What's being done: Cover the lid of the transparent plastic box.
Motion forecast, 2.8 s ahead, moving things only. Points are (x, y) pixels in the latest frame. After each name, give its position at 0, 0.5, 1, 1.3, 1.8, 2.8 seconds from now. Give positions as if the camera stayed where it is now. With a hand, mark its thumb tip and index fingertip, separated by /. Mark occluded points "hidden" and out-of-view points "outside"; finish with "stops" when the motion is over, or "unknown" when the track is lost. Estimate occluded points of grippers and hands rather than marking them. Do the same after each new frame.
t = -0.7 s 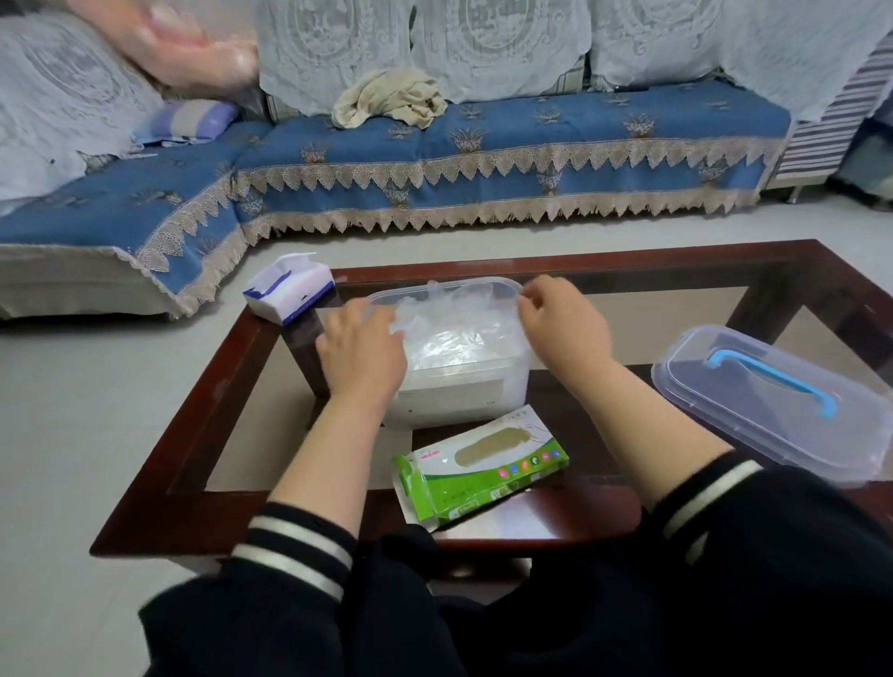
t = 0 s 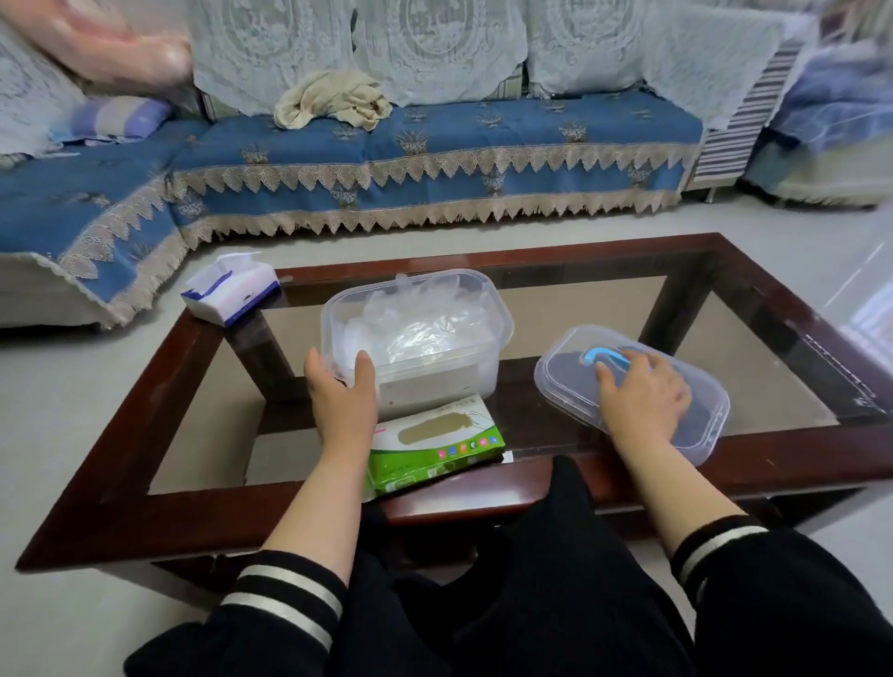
transparent plastic lid with blue handle: (631, 389) (643, 390) (648, 366) (579, 285) (416, 289) (396, 313)
left hand: (361, 356)/(313, 349) (573, 398)/(549, 372) (580, 338)/(551, 328) (507, 286)/(470, 246) (353, 287)/(349, 303) (327, 337)/(310, 318)
right hand: (598, 365)/(628, 355) (662, 405)/(734, 410) (673, 392)/(741, 407) (636, 325)/(664, 312) (489, 280)/(498, 262) (465, 306)/(473, 286)

